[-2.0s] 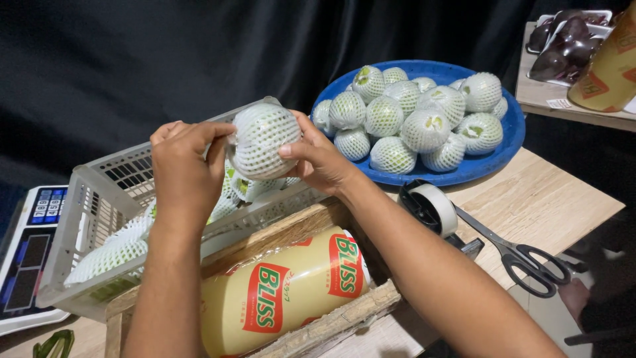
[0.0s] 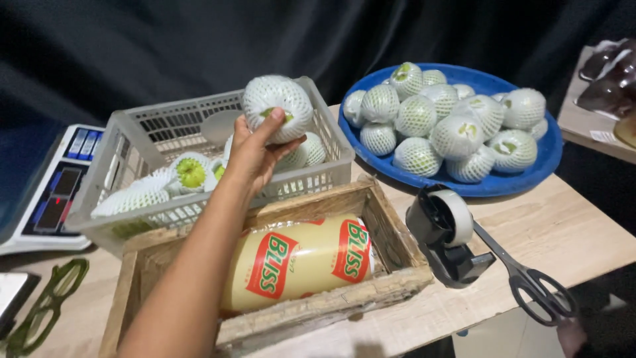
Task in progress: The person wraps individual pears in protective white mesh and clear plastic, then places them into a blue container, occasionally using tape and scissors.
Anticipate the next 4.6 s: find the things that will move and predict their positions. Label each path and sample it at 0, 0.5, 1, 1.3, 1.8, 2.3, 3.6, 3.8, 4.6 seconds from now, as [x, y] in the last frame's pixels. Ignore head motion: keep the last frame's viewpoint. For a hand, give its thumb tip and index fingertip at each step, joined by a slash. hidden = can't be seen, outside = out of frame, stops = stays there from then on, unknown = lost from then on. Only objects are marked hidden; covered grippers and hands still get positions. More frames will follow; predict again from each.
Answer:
green pear in white mesh and clear plastic: [277, 107] [253, 97] [414, 145] [428, 161] [418, 160] [423, 159] [433, 170] [444, 171] [449, 173]
left hand: [279, 103]/[262, 104] [258, 101]/[242, 99] [434, 167]/[378, 142] [460, 175]/[384, 165] [453, 173]/[382, 165] [460, 170]/[386, 163] [474, 179]/[395, 169] [482, 182]/[399, 161] [461, 186]/[411, 155]

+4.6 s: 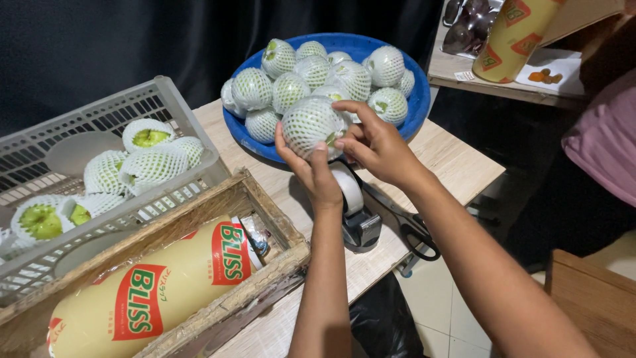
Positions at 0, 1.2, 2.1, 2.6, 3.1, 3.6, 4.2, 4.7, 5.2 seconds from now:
green pear in white mesh and clear plastic: [314, 127] [314, 130] [307, 134] [314, 134] [312, 133] [342, 118] outside [341, 15] [343, 25]
left hand: [324, 136]/[280, 120] [329, 129]/[284, 124] [309, 132]/[282, 125] [329, 128]/[284, 124] [302, 138]/[282, 127] [316, 152]/[296, 138] [340, 8]/[331, 1] [321, 65]/[326, 31] [329, 63]/[327, 47]
right hand: [338, 143]/[333, 108] [335, 132]/[338, 107] [333, 139]/[338, 109] [341, 136]/[347, 113] [328, 166]/[342, 109] [340, 168]/[352, 99] [351, 35]/outside [336, 64]/[337, 7] [357, 71]/[340, 25]

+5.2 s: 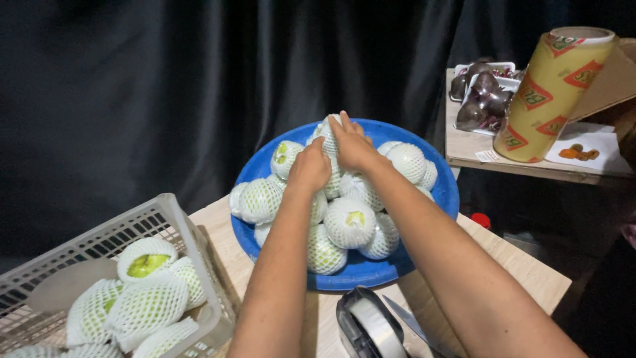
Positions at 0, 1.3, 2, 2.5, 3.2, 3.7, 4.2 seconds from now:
green pear in white mesh and clear plastic: [329, 135] [316, 114] stops
green pear in loose white mesh sleeve: hidden hidden hidden hidden [22, 303] [165, 202] [176, 201]
left hand: [322, 155]/[321, 139] [2, 335]/outside outside outside outside/[9, 281] [170, 198]/[149, 191] [183, 204]/[174, 184]
right hand: [350, 157]/[331, 119] outside/[23, 333] outside outside [14, 279]/[42, 285] [158, 182]/[179, 192] [161, 196]/[211, 194]

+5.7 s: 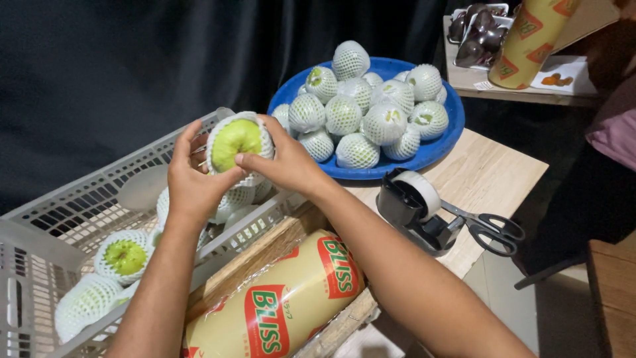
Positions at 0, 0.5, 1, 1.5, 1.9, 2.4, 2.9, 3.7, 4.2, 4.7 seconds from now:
green pear in loose white mesh sleeve: [240, 147] [241, 150] [240, 146] [237, 147] [234, 153] [227, 148] [219, 140] [210, 147] [210, 149] [224, 156]
left hand: [243, 168]/[197, 123] [213, 142]/[209, 133] [211, 140]/[210, 137] [240, 151]/[216, 120] [249, 163]/[217, 129] [237, 151]/[208, 132] [199, 133]/[206, 133] [171, 127]/[217, 136] [162, 126]/[220, 136] [185, 121]/[214, 134]
right hand: [231, 159]/[245, 115] [231, 159]/[252, 124] [222, 158]/[254, 120] [231, 149]/[256, 118] [241, 133]/[245, 121] [262, 113]/[248, 117] [220, 183]/[224, 103] [256, 120]/[243, 112] [239, 167]/[226, 115] [229, 175]/[234, 126]

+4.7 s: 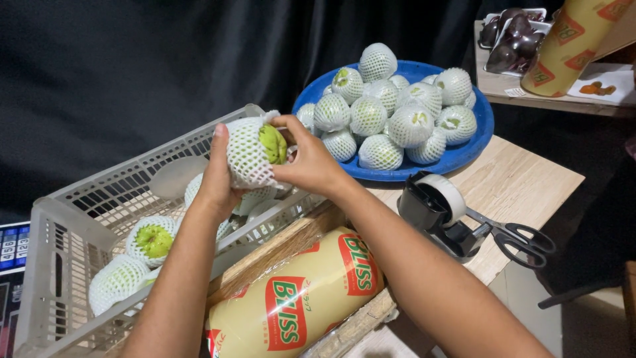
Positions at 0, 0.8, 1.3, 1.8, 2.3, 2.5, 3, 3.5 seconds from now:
green pear in loose white mesh sleeve: [255, 152] [263, 140] [244, 141] [241, 143] [247, 149] [249, 149] stops
left hand: [224, 116]/[246, 130] [286, 163]/[251, 121] [246, 125]/[234, 125] [239, 127]/[240, 132] [240, 127]/[246, 137] [245, 126]/[246, 141] [243, 126]/[261, 139] [236, 124]/[253, 137]
right hand: [259, 171]/[266, 123] [294, 118]/[281, 125] [278, 142]/[273, 122] [268, 167]/[268, 121] [266, 171]/[271, 120] [262, 177]/[266, 128] [267, 167]/[278, 122] [269, 174]/[274, 123]

